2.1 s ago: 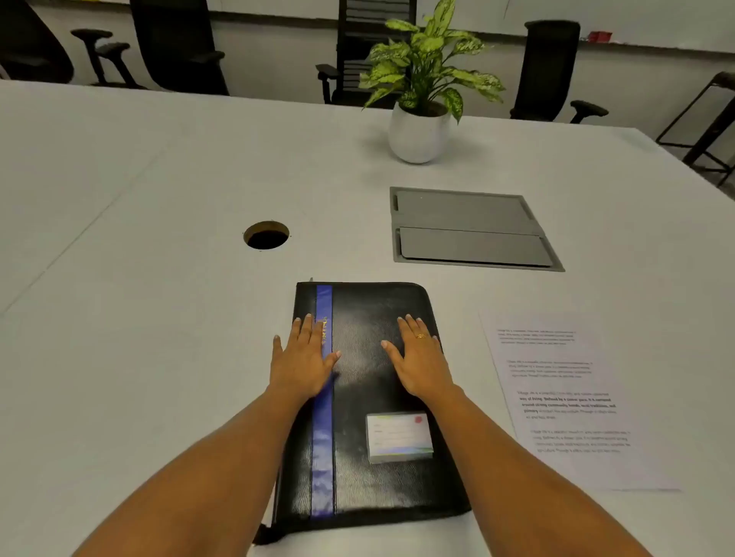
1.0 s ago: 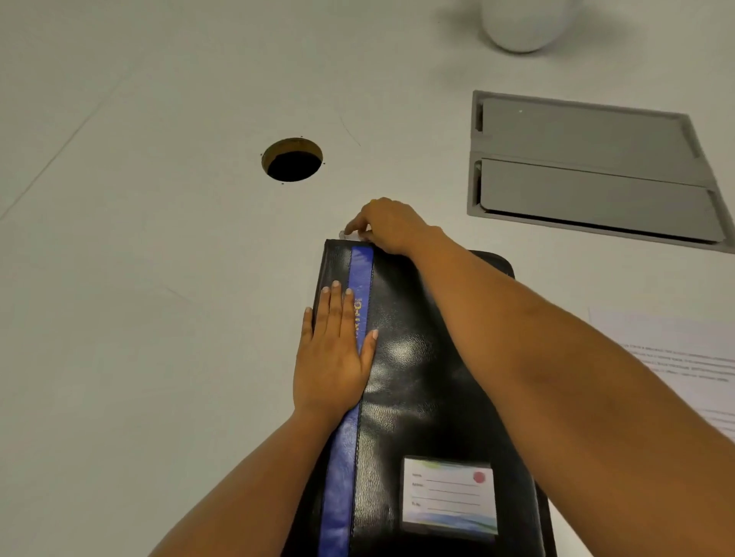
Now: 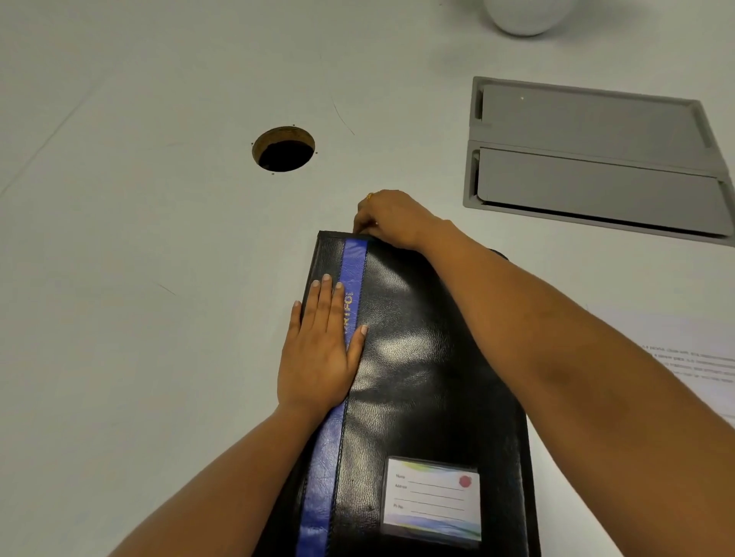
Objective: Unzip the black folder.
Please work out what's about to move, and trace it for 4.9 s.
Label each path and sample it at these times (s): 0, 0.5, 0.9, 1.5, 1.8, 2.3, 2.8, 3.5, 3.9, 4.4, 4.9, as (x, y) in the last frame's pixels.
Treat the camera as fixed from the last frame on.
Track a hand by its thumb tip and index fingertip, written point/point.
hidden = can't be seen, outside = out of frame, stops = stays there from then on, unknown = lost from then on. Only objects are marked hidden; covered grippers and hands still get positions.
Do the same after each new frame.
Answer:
black zip folder with blue stripe: (408, 396) (406, 394) (403, 394) (403, 394) (401, 394) (399, 396) (397, 401) (398, 406) (394, 403) stops
left hand: (363, 324)/(339, 281) (362, 324)/(338, 280) (362, 323)/(337, 281) (362, 323)/(335, 279) (362, 324)/(335, 280) (361, 324)/(334, 280) (360, 323)/(333, 281) (363, 320)/(344, 279) (478, 384)/(461, 316) (481, 384)/(462, 315) (491, 394)/(459, 315)
right hand: (365, 228)/(355, 230) (354, 229)/(346, 232) (372, 230)/(362, 231) (390, 237)/(382, 235) (461, 243)/(453, 242) (505, 250)/(499, 246) (528, 310)/(524, 307) (534, 346)/(516, 337) (526, 344)/(515, 335) (526, 390)/(517, 383) (523, 386)/(518, 379)

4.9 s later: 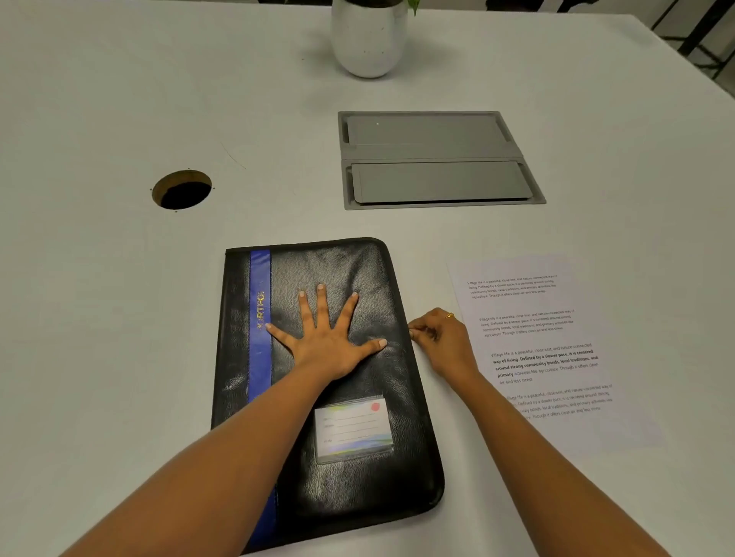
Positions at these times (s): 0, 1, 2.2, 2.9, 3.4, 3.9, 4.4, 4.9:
left hand: (385, 340)/(353, 290) (390, 345)/(351, 291) (390, 344)/(351, 290) (388, 343)/(365, 304) (425, 364)/(362, 303) (428, 361)/(363, 304) (429, 392)/(372, 328) (424, 399)/(376, 331)
right hand: (410, 330)/(407, 327) (412, 345)/(409, 341) (416, 344)/(411, 344) (413, 341)/(409, 336) (413, 343)/(408, 340) (419, 351)/(416, 350) (419, 358)/(417, 357) (418, 372)/(416, 369)

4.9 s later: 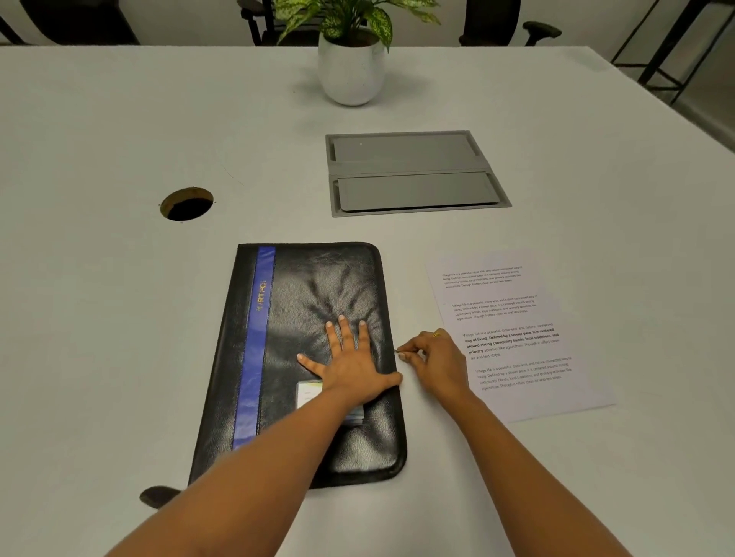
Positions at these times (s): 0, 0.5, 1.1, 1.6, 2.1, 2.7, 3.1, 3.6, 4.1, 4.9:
black zip folder with blue stripe: (304, 356) (305, 355) (305, 356) (304, 355) (305, 357) (303, 355) (304, 354) (304, 354) (304, 356) (319, 360)
left hand: (404, 375)/(361, 319) (401, 378)/(364, 321) (401, 377)/(364, 322) (405, 387)/(363, 323) (384, 431)/(355, 344) (385, 428)/(356, 341) (385, 427)/(356, 341) (385, 428)/(356, 341) (385, 426)/(356, 342) (371, 478)/(350, 377)
right hand: (398, 351)/(397, 350) (402, 349)/(398, 349) (400, 359)/(396, 359) (402, 379)/(399, 377) (403, 385)/(401, 382) (403, 430)/(399, 427) (405, 421)/(401, 418) (405, 429)/(402, 430) (411, 449)/(407, 450) (442, 445)/(439, 444)

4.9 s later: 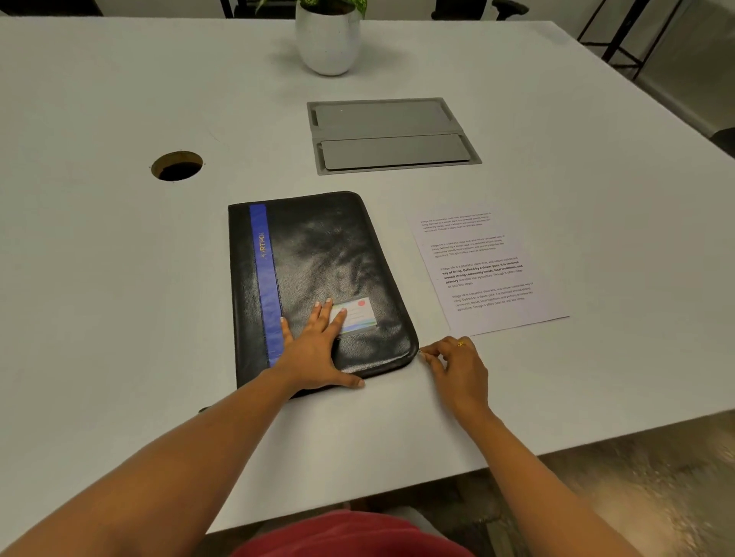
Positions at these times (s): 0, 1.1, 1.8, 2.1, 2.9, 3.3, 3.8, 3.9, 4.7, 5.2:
left hand: (365, 381)/(343, 304) (366, 362)/(355, 354) (372, 388)/(377, 405) (368, 387)/(364, 403) (329, 387)/(320, 400) (268, 397)/(258, 418) (265, 396)/(257, 418) (265, 396)/(257, 418) (244, 404)/(239, 435) (204, 420)/(195, 454)
right hand: (424, 351)/(422, 351) (383, 387)/(386, 383) (393, 376)/(388, 374) (376, 374)/(369, 342) (380, 357)/(374, 355) (381, 357)/(374, 356) (379, 356)/(374, 356) (374, 363)/(376, 355) (350, 355)/(355, 315) (351, 353)/(356, 314)

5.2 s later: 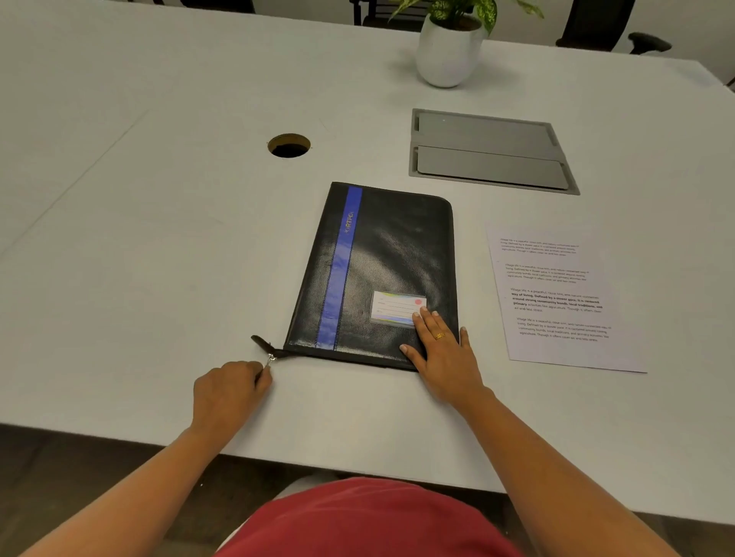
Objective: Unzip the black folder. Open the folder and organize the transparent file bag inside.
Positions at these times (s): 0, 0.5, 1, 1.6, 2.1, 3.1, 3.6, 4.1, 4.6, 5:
black zip folder with blue stripe: (379, 271) (382, 274) (383, 274) (382, 272) (367, 272) (296, 265) (295, 264) (294, 264) (297, 263) (304, 260)
left hand: (265, 363)/(252, 389) (264, 358)/(252, 386) (343, 337)/(333, 332) (405, 345)/(390, 293) (332, 281)/(332, 250) (232, 314)/(211, 275) (245, 333)/(221, 296) (286, 334)/(259, 305) (300, 327)/(258, 318) (283, 317)/(252, 278)
right hand: (404, 344)/(417, 309) (404, 344)/(416, 309) (407, 342)/(440, 312) (477, 293)/(468, 283) (390, 310)/(392, 294) (384, 343)/(402, 309) (403, 337)/(408, 311) (451, 347)/(437, 333) (457, 361)/(436, 325) (435, 383)/(413, 350)

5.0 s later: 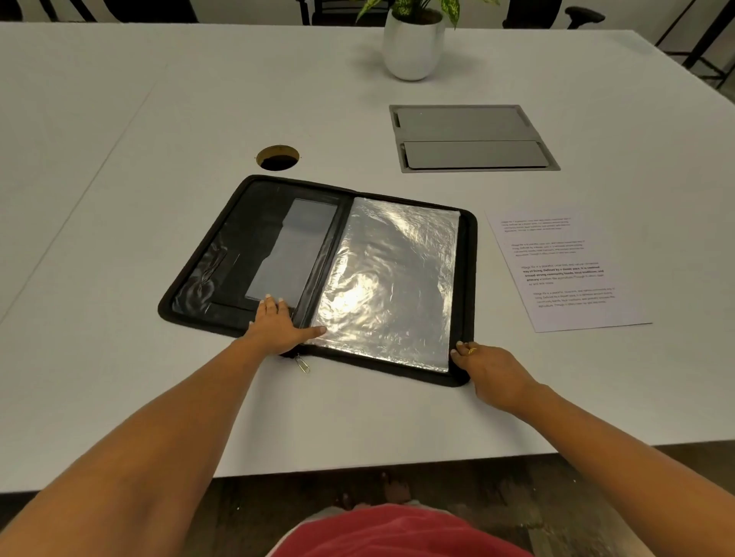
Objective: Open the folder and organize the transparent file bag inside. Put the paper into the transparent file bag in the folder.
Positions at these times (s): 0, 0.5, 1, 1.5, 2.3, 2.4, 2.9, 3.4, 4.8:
black zip folder with blue stripe: (330, 271) (330, 268) (321, 259) (323, 262) (341, 263) (348, 264) (364, 266) (366, 264) (379, 250)
left hand: (321, 330)/(279, 296) (335, 341)/(292, 315) (290, 324)/(256, 300) (301, 333)/(262, 310) (297, 319)/(268, 288) (298, 310)/(272, 278) (308, 283)/(285, 260) (347, 324)/(326, 294) (549, 260)/(506, 259)
right hand: (475, 366)/(447, 338) (465, 357)/(460, 358) (386, 400)/(384, 392) (422, 293)/(422, 286) (439, 318)/(462, 285) (438, 330)/(466, 298) (435, 348)/(474, 320) (443, 351)/(474, 326) (597, 294)/(636, 287)

